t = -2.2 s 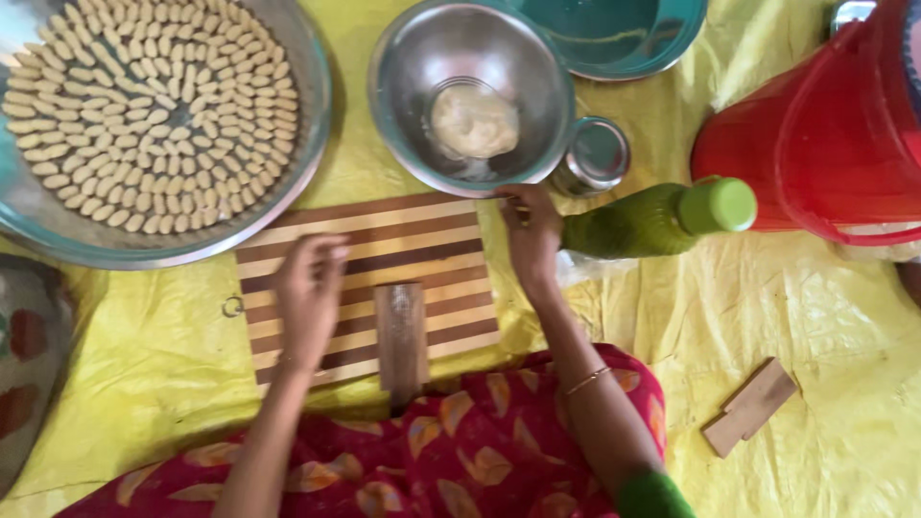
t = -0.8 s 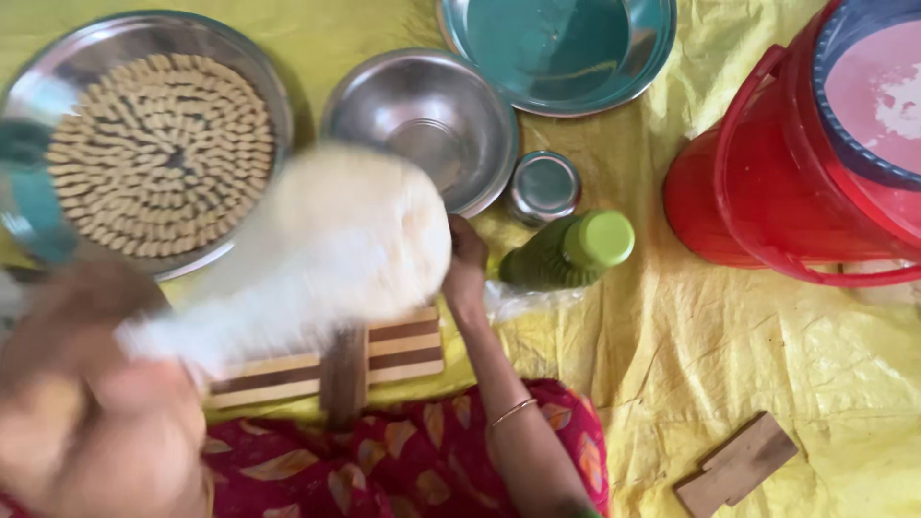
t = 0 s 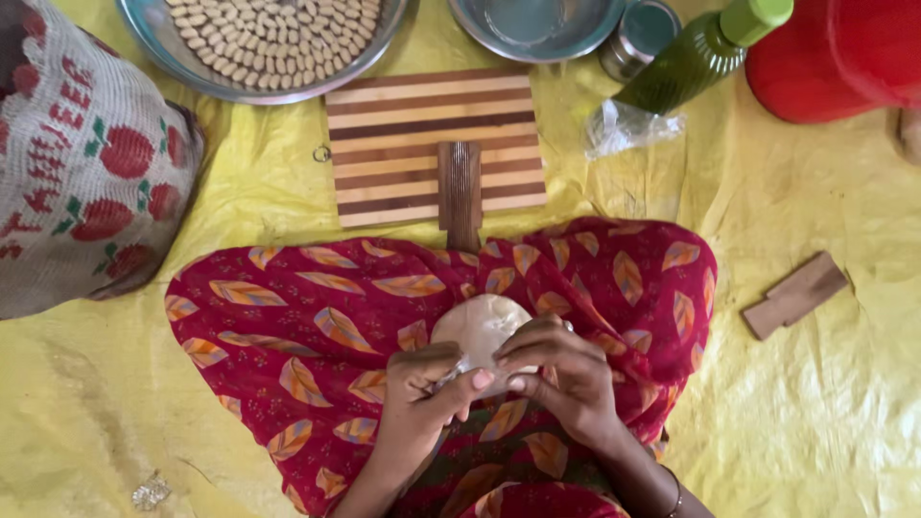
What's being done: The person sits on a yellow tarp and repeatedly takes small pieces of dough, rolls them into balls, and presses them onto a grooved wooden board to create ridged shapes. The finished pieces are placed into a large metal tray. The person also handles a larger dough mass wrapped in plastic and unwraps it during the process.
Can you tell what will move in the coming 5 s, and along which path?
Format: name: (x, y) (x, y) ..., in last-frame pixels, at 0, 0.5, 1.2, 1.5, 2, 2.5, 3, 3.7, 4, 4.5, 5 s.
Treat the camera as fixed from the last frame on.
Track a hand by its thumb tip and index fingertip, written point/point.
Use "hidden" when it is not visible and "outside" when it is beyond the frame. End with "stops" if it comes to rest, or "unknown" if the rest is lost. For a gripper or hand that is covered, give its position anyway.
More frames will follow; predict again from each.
dough mass in clear plastic bag: (482, 338) (467, 356) (459, 357) (457, 360) (474, 355) (494, 320) (513, 319) (516, 294) (513, 283) (518, 283) (491, 268)
small piece of dough: hidden hidden hidden hidden hidden hidden hidden hidden hidden (541, 342) (523, 147)
left hand: (480, 369)/(449, 410) (454, 414)/(431, 451) (461, 449)/(427, 465) (496, 477)/(455, 497) (595, 489)/(594, 485) (500, 353)/(466, 288) (518, 362)/(474, 272) (515, 354)/(507, 275) (509, 322)/(535, 275) (491, 306)/(523, 282) (474, 280)/(483, 271)
right hand: (509, 384)/(507, 366) (565, 421)/(554, 410) (534, 445)/(493, 419) (571, 486)/(536, 423) (478, 399)/(460, 356) (503, 357)/(506, 316) (531, 326)/(532, 290) (540, 321)/(544, 297) (535, 305)/(543, 293) (558, 353)/(551, 337) (532, 242)/(546, 147)

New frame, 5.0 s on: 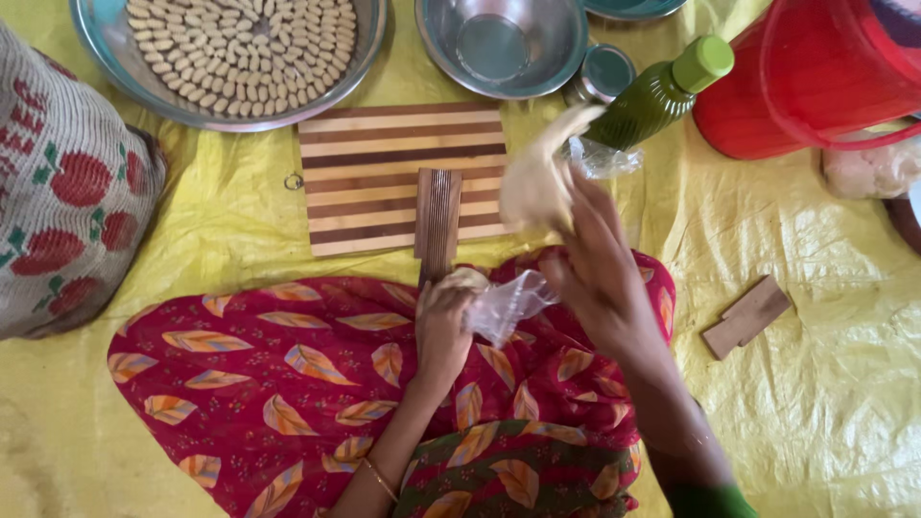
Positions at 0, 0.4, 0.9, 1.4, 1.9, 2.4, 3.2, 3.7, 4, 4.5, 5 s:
dough mass in clear plastic bag: (479, 294) (448, 312) (454, 302) (433, 270) (441, 253) (449, 236) (504, 39) stops
small piece of dough: (537, 178) (464, 176) (474, 166) (474, 166) (474, 166) (474, 166) (474, 166) (502, 169) (585, 184) (600, 180) (567, 181)
grooved dark wooden paddle: (437, 222) (437, 222) (437, 222) (437, 222) (437, 222) (437, 222) (443, 201) (405, 211) (356, 192) (347, 201) (347, 201)
left hand: (465, 305)/(474, 296) (401, 303)/(402, 289) (362, 248)/(381, 276) (385, 246)/(407, 234) (424, 251)/(417, 235) (423, 229)/(416, 213) (433, 253)/(406, 251) (388, 249)/(372, 243) (335, 236)/(311, 221) (449, 160)/(413, 126) (535, 204)/(516, 163)
right hand: (547, 263)/(558, 179) (478, 183)/(461, 184) (489, 258)/(436, 250) (462, 259)/(457, 229) (466, 249)/(459, 217) (447, 249)/(466, 194) (478, 118)/(482, 91) (518, 165)/(508, 158) (611, 159)/(573, 161) (641, 150)/(593, 162) (569, 153)/(559, 143)

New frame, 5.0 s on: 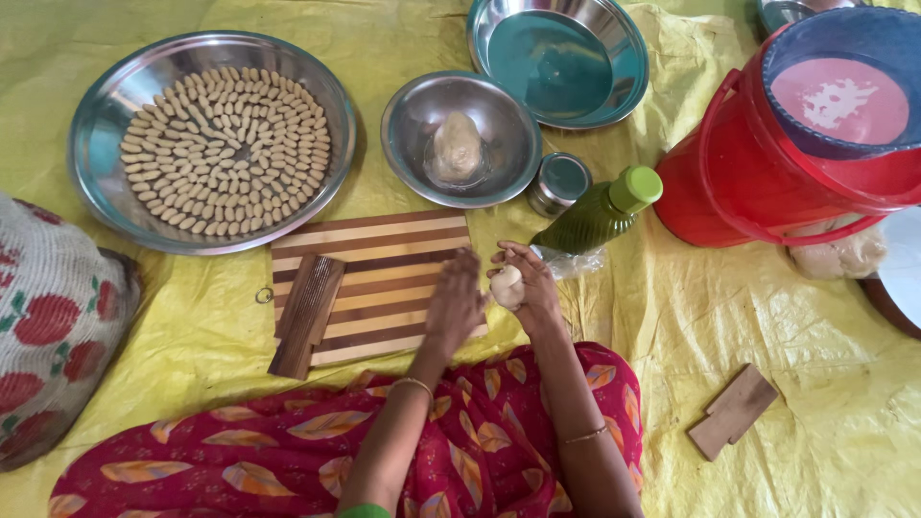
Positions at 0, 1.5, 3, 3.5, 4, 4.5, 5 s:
small piece of dough: (507, 286) hidden hidden (392, 268) (400, 292) (392, 277) (382, 244)
left hand: (491, 295)/(471, 256) (387, 301)/(370, 278) (380, 250)/(370, 222) (390, 232)/(381, 216) (378, 278)/(377, 251) (372, 280)/(374, 254) (374, 273)/(367, 253)
right hand: (512, 252)/(502, 242) (373, 225)/(386, 238) (398, 250)/(406, 241) (391, 230)/(402, 246) (390, 299)/(404, 273) (388, 263)/(400, 253) (357, 186)/(370, 172)

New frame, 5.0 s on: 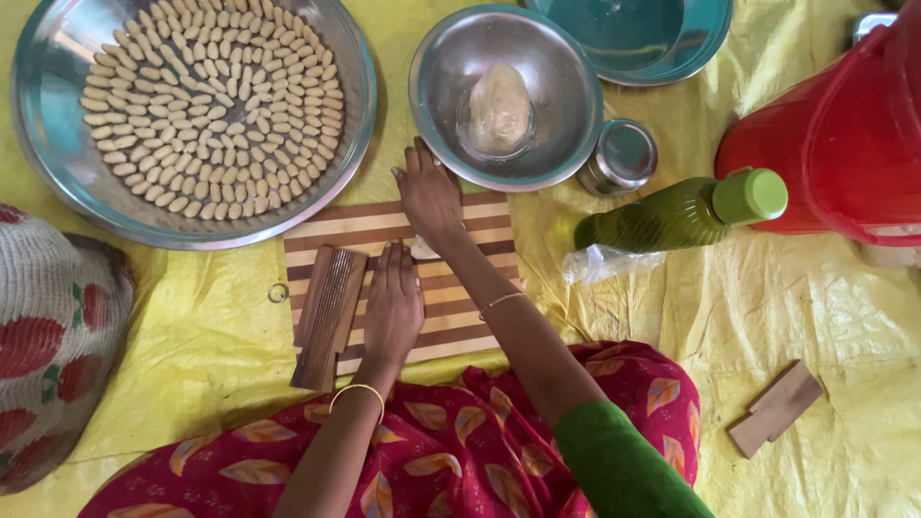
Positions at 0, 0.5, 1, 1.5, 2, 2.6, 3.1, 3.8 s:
small piece of dough: (427, 248) (424, 272) (442, 312) (457, 332) (430, 261) (442, 234) (455, 299) (474, 324)
right hand: (394, 169)/(409, 151) (404, 214)/(429, 182) (433, 326)/(438, 285) (440, 374)/(442, 333) (414, 217)/(428, 181) (396, 174)/(416, 136) (429, 304)/(428, 267) (442, 354)/(442, 317)

